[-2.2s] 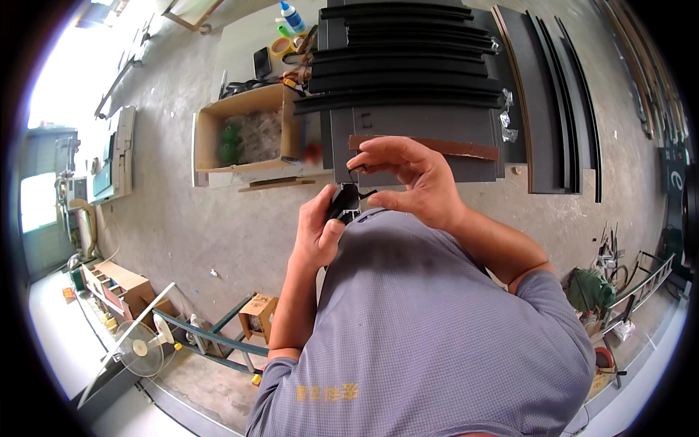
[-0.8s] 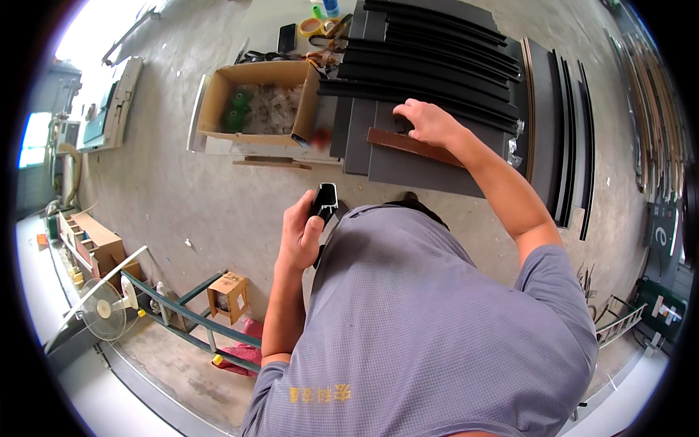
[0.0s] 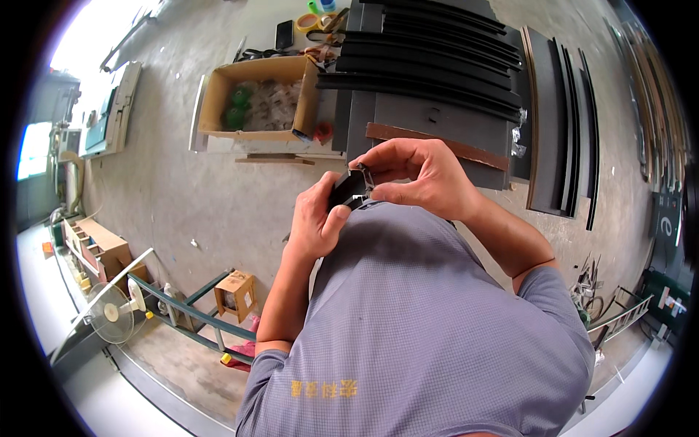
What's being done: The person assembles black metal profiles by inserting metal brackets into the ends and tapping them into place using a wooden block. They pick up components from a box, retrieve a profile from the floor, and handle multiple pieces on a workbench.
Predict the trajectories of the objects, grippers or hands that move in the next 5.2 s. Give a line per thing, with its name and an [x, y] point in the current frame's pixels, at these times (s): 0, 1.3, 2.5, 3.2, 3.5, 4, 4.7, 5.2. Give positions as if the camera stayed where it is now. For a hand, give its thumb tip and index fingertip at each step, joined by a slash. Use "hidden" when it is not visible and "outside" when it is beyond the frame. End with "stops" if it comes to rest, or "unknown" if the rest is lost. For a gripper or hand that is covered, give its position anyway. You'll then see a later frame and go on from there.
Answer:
black metal profile: [343, 192] [327, 199] [270, 229] [274, 229] [272, 230] [191, 196] [262, 174] [312, 176]
long brown wooden block: [442, 143] [442, 143] [379, 162] [387, 156] [389, 143] [408, 225] [379, 184] [446, 146]
small black metal bracket: [365, 180] [340, 189] [321, 186] [327, 165] [344, 166] hidden hidden hidden
left hand: [351, 204]/[342, 189] [353, 203]/[333, 194] [349, 189]/[325, 177] [334, 178]/[325, 157] [339, 180]/[329, 158] [63, 271]/[68, 275] [326, 188]/[318, 139] [323, 186]/[314, 182]
right hand: [375, 197]/[359, 163] [375, 199]/[358, 162] [419, 177]/[411, 154] [422, 161]/[430, 153] [416, 159]/[424, 152] [424, 198]/[417, 207] [387, 161]/[386, 180] [433, 124]/[443, 107]

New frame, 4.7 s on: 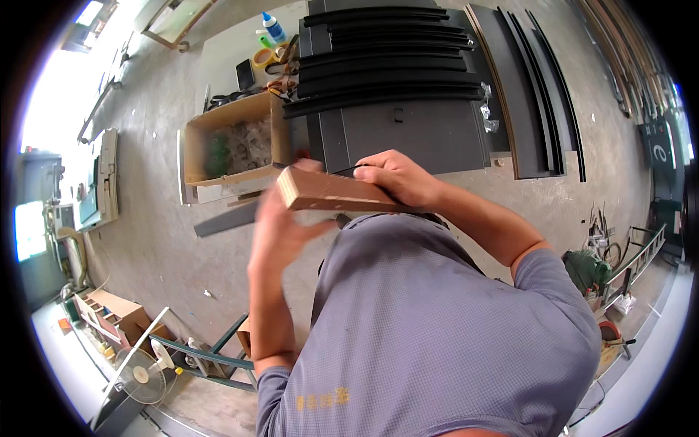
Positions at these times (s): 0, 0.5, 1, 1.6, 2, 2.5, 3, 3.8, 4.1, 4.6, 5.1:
black metal profile: [249, 214] [295, 204] [310, 204] [311, 211] [310, 215] [309, 214] [310, 215] [315, 215] stops
long brown wooden block: [355, 196] [416, 141] [349, 235] [338, 263] [335, 266] [331, 274] [331, 278] [333, 283] stops
small black metal bracket: [398, 115] [398, 115] [335, 174] [327, 200] [324, 204] [326, 206] [330, 209] [332, 208] [333, 205] [326, 211] [327, 208]
left hand: [311, 212]/[291, 169] [307, 211]/[300, 209] [315, 206]/[309, 195] [326, 220]/[316, 199] [328, 221]/[316, 199] [329, 220]/[317, 193] [326, 219]/[315, 199] [338, 217]/[318, 199] [350, 219]/[320, 203] [340, 223]/[320, 212] [344, 222]/[323, 210]
right hand: [358, 172]/[363, 190] [398, 125]/[404, 106] [349, 186]/[337, 158] [339, 217]/[326, 183] [337, 217]/[325, 184] [338, 215]/[325, 188] [341, 219]/[328, 187] [344, 219]/[329, 189] stops

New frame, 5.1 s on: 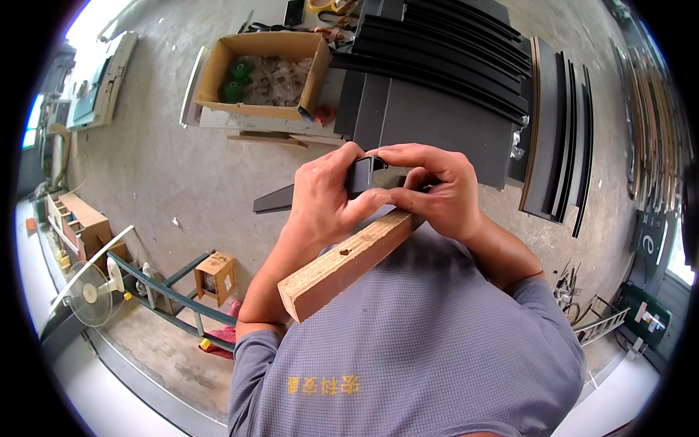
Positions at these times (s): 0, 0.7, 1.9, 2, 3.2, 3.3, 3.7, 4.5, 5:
black metal profile: [352, 178] [338, 176] [347, 173] [342, 173] [290, 204] [288, 207] [295, 184] [545, 109] [465, 146]
long brown wooden block: [358, 256] [429, 177] [424, 161] [506, 128] [516, 136] [417, 152] [497, 117] [561, 220] [533, 185]
small black metal bracket: [374, 172] [360, 163] [370, 162] [365, 161] [386, 153] [385, 162] [404, 154] hidden hidden
left hand: [387, 192]/[360, 171] [376, 176]/[340, 170] [387, 179]/[355, 168] [386, 179]/[353, 169] [368, 174]/[361, 150] [371, 173]/[361, 150] [385, 167]/[379, 147] [535, 185]/[539, 185] [456, 153]/[471, 136]
right hand: [384, 195]/[379, 153] [471, 143]/[443, 164] [450, 193]/[457, 176] [455, 185]/[460, 170] [453, 169]/[458, 144] [447, 170]/[448, 144] [463, 164]/[468, 149] [535, 223]/[534, 208] [526, 172]/[516, 182]

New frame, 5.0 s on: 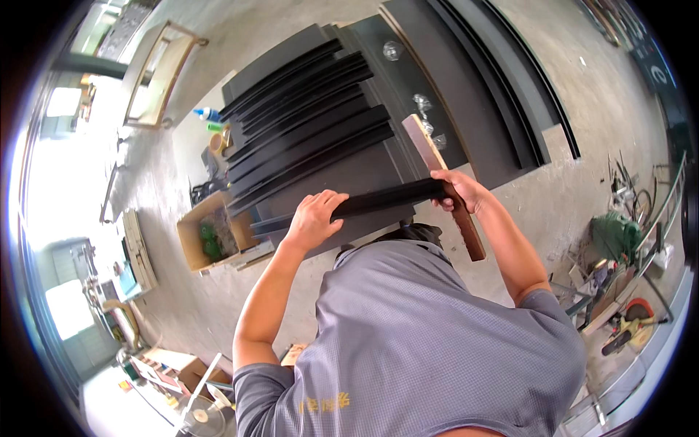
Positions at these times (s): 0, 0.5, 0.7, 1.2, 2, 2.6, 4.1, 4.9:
black metal profile: [355, 204] [190, 239] stops
long brown wooden block: [446, 186] [466, 197] [440, 211] [355, 212] [365, 190] stops
clear plastic parts bag: hidden hidden hidden hidden hidden [266, 238] [316, 223] [316, 223]
clear plastic parts bag: hidden hidden hidden hidden hidden [243, 216] [288, 199] [315, 177]
left hand: [344, 221]/[348, 196] [195, 240]/[185, 237] [192, 238]/[184, 238] [237, 227]/[235, 220] [249, 201]/[248, 201] [245, 236]/[247, 228] [285, 178]/[294, 179] [305, 165]/[300, 148]
right hand: [438, 172]/[438, 188] [453, 181]/[451, 183] [427, 203]/[429, 197] [364, 222]/[353, 204] [376, 197]/[364, 179] [274, 244]/[264, 215] [291, 203]/[301, 203] [318, 166]/[317, 163]

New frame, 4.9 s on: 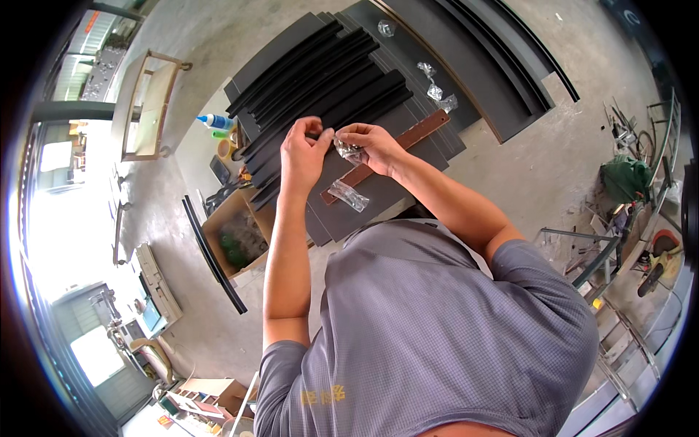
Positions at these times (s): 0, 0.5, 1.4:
clear plastic parts bag: [342, 144] [330, 111] [431, 59]
small bracket in clear wrapping: [352, 154] [359, 133] [488, 119]
left hand: [330, 134]/[321, 119] [326, 115]/[325, 121] [407, 47]/[397, 43]
right hand: [342, 134]/[340, 133] [359, 112]/[351, 114] [491, 119]/[486, 115]

